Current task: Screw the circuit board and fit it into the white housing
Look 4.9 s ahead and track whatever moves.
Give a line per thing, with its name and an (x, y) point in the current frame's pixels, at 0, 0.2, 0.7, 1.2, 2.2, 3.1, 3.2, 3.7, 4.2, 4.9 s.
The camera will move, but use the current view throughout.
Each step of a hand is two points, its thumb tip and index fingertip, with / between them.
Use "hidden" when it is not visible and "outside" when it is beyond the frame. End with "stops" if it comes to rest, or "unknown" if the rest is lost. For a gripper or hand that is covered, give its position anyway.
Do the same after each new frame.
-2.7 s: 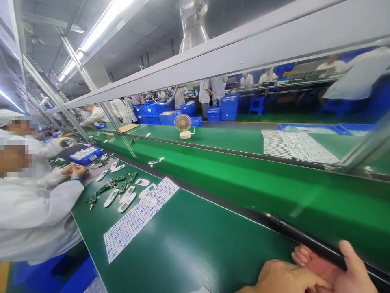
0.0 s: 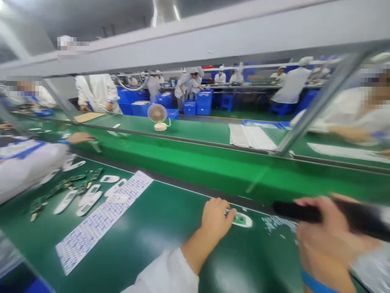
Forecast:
black corded electric screwdriver: hidden (318, 207) (290, 201) (282, 200) (345, 212) (358, 215) (360, 215) (360, 216) (366, 220) (388, 226)
white housing with green circuit board: (236, 218) (238, 217) (238, 218) (239, 219) (249, 182) (263, 168) (265, 169) (279, 171) (289, 175) (311, 178)
left hand: (234, 211)/(231, 213) (239, 217)/(236, 210) (244, 226)/(239, 221) (243, 225)/(240, 223) (236, 184)/(232, 181) (236, 167)/(234, 168) (238, 166)/(236, 170) (247, 168)/(244, 169) (253, 171)/(251, 173) (268, 174)/(266, 175)

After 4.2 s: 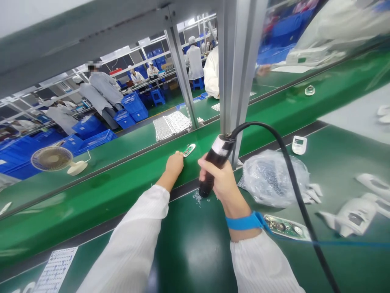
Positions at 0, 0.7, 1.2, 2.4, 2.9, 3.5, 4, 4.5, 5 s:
black corded electric screwdriver: (215, 165) (223, 162) (228, 160) hidden hidden (144, 223) stops
white housing with green circuit board: (188, 151) (198, 145) (206, 141) (108, 254) (106, 256) (99, 267) (99, 265) (100, 262) (98, 262)
left hand: (180, 157)/(182, 158) (191, 152)/(191, 153) (205, 146)/(201, 150) (118, 253)/(119, 236) (113, 259)/(116, 242) (111, 266)/(108, 259) (113, 261)/(112, 260) (115, 259)/(114, 248) (111, 261)/(110, 248)
right hand: (198, 158)/(203, 161) (206, 156)/(209, 158) (210, 153)/(213, 156) (118, 254)/(114, 246) (123, 248)/(110, 253) (115, 257)/(102, 264) (116, 257)/(102, 254) (115, 255)/(107, 254) (114, 258)/(103, 246)

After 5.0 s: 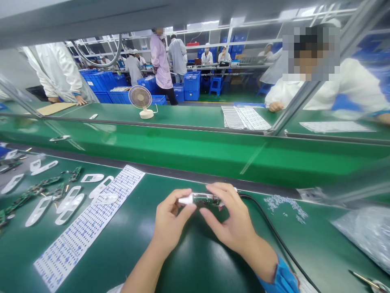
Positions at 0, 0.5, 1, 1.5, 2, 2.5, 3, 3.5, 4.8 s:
black corded electric screwdriver: (218, 190) (218, 190) (218, 190) (218, 190) (218, 190) (218, 190) (218, 190) (376, 215) (320, 202)
white housing with green circuit board: (202, 199) (203, 201) (203, 201) (202, 201) (232, 154) (257, 149) stops
left hand: (193, 203)/(190, 193) (192, 201)/(192, 191) (193, 202)/(193, 193) (196, 202)/(194, 192) (225, 151)/(222, 153) (225, 147)/(222, 146) (210, 198)/(211, 188) (248, 199)/(254, 197) (259, 214)/(256, 216)
right hand: (206, 205)/(205, 189) (206, 205)/(202, 196) (205, 202)/(199, 198) (211, 192)/(201, 193) (252, 166)/(241, 175) (213, 199)/(220, 212) (209, 213)/(214, 223) (364, 191)/(356, 186) (338, 188)/(326, 181)

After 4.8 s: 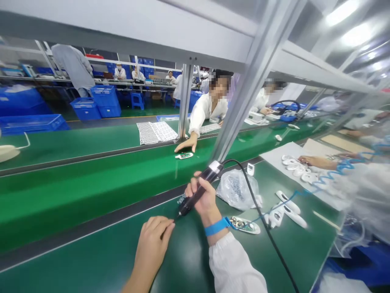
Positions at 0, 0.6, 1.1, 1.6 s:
left hand: (172, 223)/(174, 224) (172, 222)/(173, 218) (193, 236)/(188, 238) (193, 237)/(190, 237)

